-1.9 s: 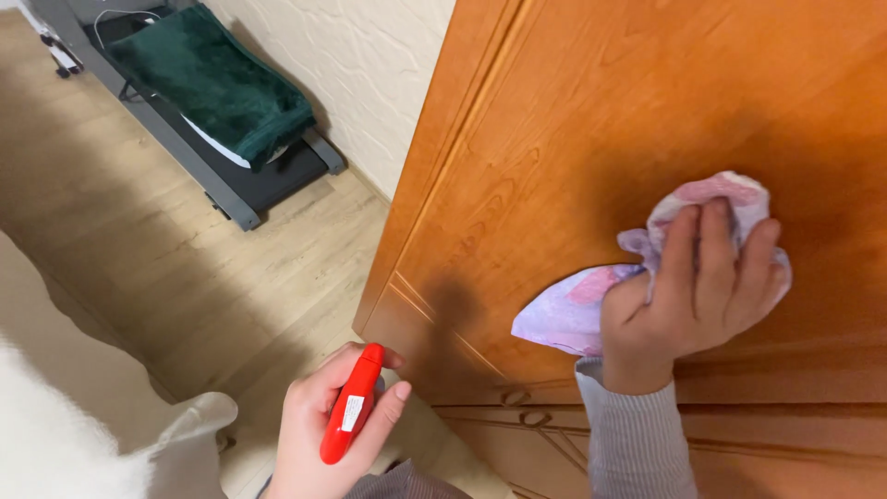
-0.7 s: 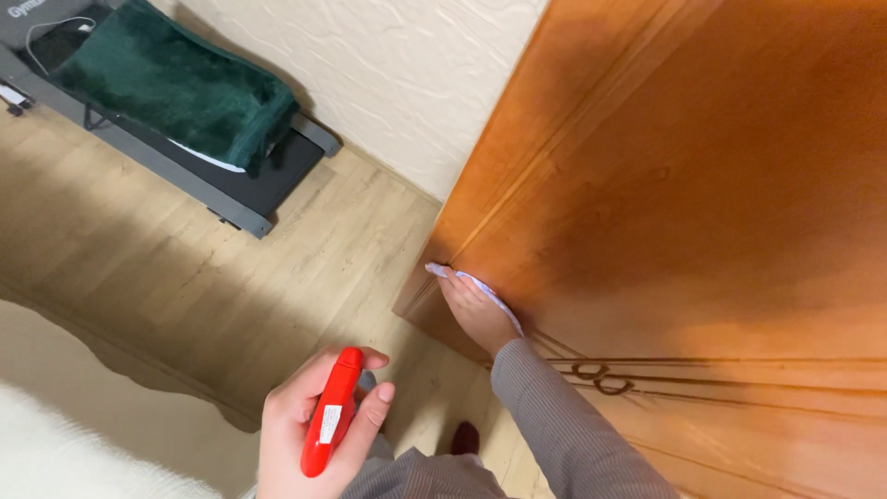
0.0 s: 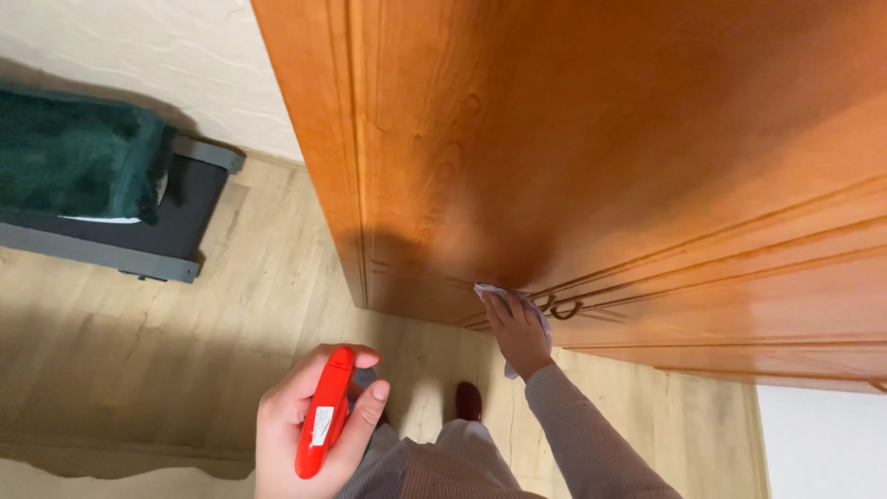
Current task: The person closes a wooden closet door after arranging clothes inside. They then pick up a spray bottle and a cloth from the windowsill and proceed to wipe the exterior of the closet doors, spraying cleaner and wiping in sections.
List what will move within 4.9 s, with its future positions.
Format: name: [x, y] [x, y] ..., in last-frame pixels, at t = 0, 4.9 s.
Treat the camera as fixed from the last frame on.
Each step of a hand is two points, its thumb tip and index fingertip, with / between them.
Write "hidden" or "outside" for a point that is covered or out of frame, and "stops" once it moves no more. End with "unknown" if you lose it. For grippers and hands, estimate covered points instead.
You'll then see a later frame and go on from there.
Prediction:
lilac and pink cloth: [524, 308] [442, 134]
right hand: [497, 321]/[484, 294] [395, 165]/[363, 144]

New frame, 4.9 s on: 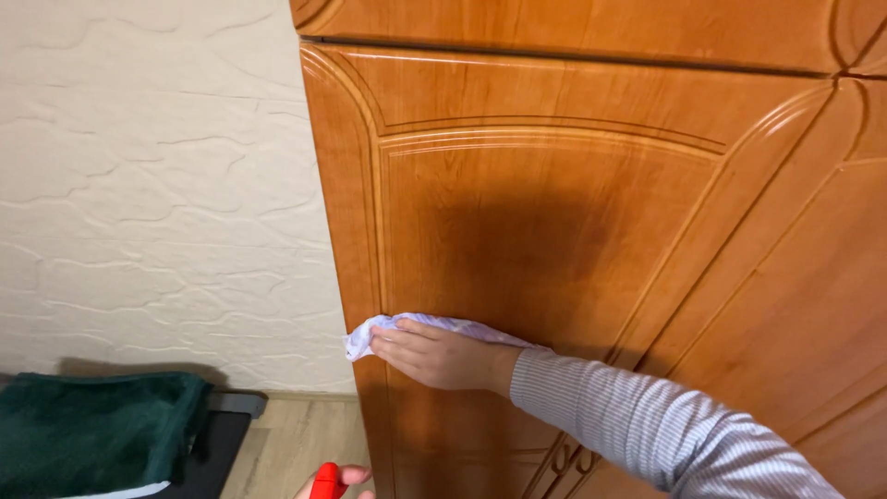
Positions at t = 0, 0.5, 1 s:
lilac and pink cloth: [430, 327] [571, 200] [698, 199]
right hand: [400, 356]/[377, 346] [539, 189]/[509, 162] [700, 176]/[675, 144]

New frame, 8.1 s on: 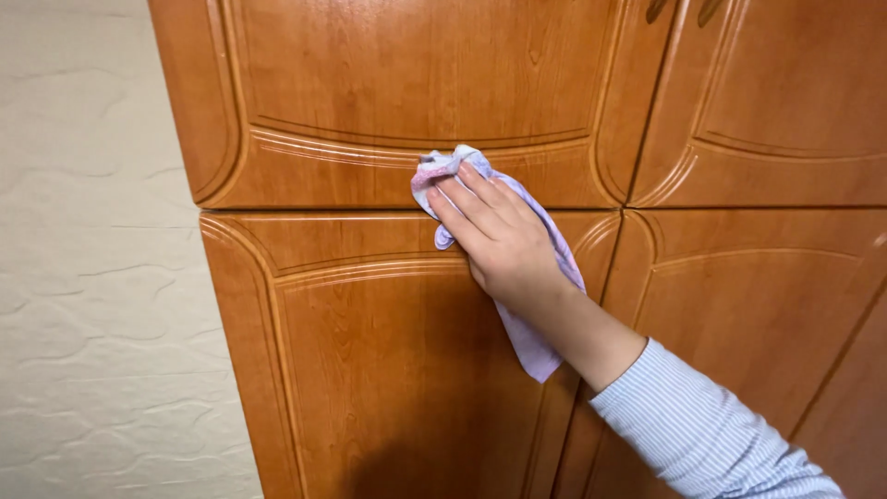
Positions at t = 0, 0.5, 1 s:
lilac and pink cloth: [502, 236] [642, 243] [829, 222]
right hand: [470, 222]/[430, 192] [625, 220]/[599, 192] [833, 201]/[822, 162]

